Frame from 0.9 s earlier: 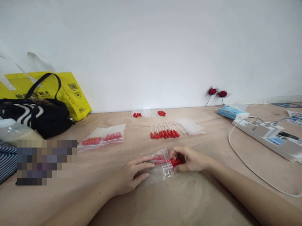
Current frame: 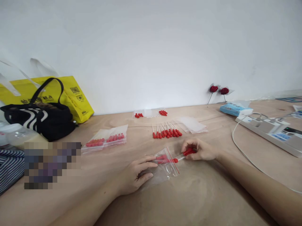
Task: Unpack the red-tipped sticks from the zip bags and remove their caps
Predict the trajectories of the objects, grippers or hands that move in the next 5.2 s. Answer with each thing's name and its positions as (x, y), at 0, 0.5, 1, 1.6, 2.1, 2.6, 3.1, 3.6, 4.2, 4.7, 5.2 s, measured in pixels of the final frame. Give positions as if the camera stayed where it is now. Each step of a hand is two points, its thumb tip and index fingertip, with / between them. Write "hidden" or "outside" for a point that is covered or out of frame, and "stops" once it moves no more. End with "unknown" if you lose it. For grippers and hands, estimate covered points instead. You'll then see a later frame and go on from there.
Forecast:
bunch of red-tipped sticks: (188, 153) (182, 158) (178, 155) (199, 135) (187, 123) (184, 127) (182, 129) (181, 131) stops
bunch of red-tipped sticks: (161, 159) (161, 159) (161, 159) (161, 159) (161, 159) (161, 159) (161, 159) (161, 159) (173, 160) (193, 126) (182, 127)
right hand: (187, 160)/(184, 155) (179, 170)/(174, 157) (174, 155)/(177, 154) (198, 135)/(200, 133) (184, 123)/(186, 124) (183, 127)/(182, 127) (183, 127)/(183, 129) (170, 163)/(168, 160) (174, 167)/(175, 161) (196, 125)/(198, 125) (180, 127)/(181, 128)

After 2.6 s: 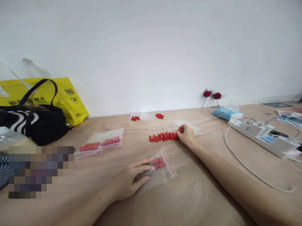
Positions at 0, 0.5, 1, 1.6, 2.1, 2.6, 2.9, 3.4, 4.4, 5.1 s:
clear zip bag: (157, 171) (157, 170) (157, 172) (157, 173) (156, 172) (156, 173) (156, 173) (157, 171) (189, 131) (193, 130)
bunch of red-tipped sticks: (159, 163) (159, 163) (159, 163) (170, 163) (188, 130) (178, 130) (178, 132) (181, 135) stops
clear zip bag: (113, 137) (113, 137) (113, 137) (113, 137) (113, 137) (113, 137) (113, 137) (113, 137) (110, 140) (127, 151)
left hand: (147, 178)/(155, 169) (147, 178)/(155, 169) (147, 179)/(155, 165) (146, 180)/(154, 166) (147, 181)/(154, 167) (148, 180)/(156, 169) (148, 180)/(156, 169) (148, 180)/(155, 167) (114, 149)/(115, 145) unknown
right hand: (179, 131)/(179, 130) (179, 131)/(180, 133) (166, 166)/(164, 163) (170, 170)/(172, 165) (191, 128)/(193, 128) (176, 130)/(177, 131) (175, 132)/(176, 134) (161, 161)/(167, 163) (192, 133)/(195, 129) (171, 157)/(170, 159)

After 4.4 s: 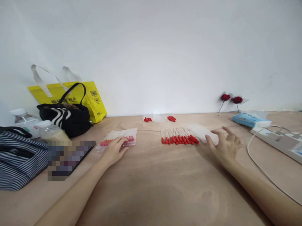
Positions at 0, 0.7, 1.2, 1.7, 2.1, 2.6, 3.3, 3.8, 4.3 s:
clear zip bag: (126, 137) (142, 149) (159, 162) (160, 163) (162, 165) (162, 175) (160, 175) stops
bunch of red-tipped sticks: hidden hidden hidden (166, 173) (166, 174) (168, 181) (166, 180) stops
bunch of red-tipped sticks: hidden hidden hidden (169, 163) (169, 166) (168, 172) hidden hidden hidden
right hand: (208, 138)/(211, 134) (184, 160)/(182, 162) (178, 165)/(176, 167) (179, 164)/(178, 169) (181, 164)/(181, 169) (179, 167)/(182, 173) (178, 173)/(179, 177) (177, 174)/(178, 177) (176, 170)/(178, 174)

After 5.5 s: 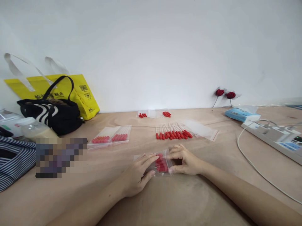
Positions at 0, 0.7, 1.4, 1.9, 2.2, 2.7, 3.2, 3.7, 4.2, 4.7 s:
bunch of red-tipped sticks: (161, 168) (163, 165) (174, 160) (189, 128) (166, 129) (163, 133) (155, 136) stops
bunch of red-tipped sticks: (159, 159) (160, 158) (160, 158) (160, 158) (160, 158) (160, 158) (160, 158) (159, 161) (162, 163) (172, 154)
right hand: (169, 175)/(162, 161) (169, 168)/(168, 166) (172, 168)/(168, 163) (185, 131)/(186, 129) (166, 129)/(162, 129) (158, 135)/(162, 135) (168, 159)/(169, 159) (159, 169)/(162, 161) (163, 175)/(158, 165) (169, 161)/(171, 154)

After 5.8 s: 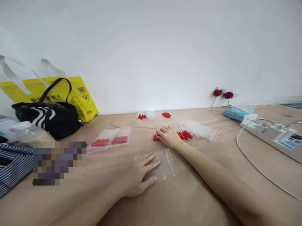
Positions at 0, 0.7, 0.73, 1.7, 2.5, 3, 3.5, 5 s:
clear zip bag: (158, 166) (158, 166) (158, 166) hidden (128, 133) (123, 133) (120, 133) (120, 133)
clear zip bag of red-tipped sticks: (102, 139) (102, 139) (102, 139) (102, 139) (154, 167) (157, 165) (155, 171) (153, 172)
right hand: (157, 136)/(158, 135) (163, 139)/(163, 137) (165, 140)/(164, 139) (183, 161)/(182, 163) (175, 162)/(168, 154) (178, 158)/(170, 158) (171, 159)/(161, 157) (168, 164)/(171, 167)

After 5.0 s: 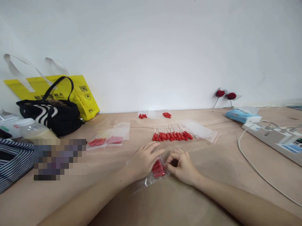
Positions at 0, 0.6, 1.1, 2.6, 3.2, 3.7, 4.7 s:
clear zip bag of red-tipped sticks: (151, 173) (149, 175) (149, 175) (152, 171) (155, 164) stops
left hand: (158, 159)/(164, 153) (162, 157)/(162, 161) (160, 156)/(164, 161) (161, 158)/(165, 156) (153, 174)/(159, 158) stops
right hand: (166, 164)/(169, 167) (168, 162)/(168, 164) (168, 163)/(167, 166) (170, 164)/(175, 167) (166, 161)/(168, 165) (164, 175)/(164, 165) (167, 174)/(167, 166)

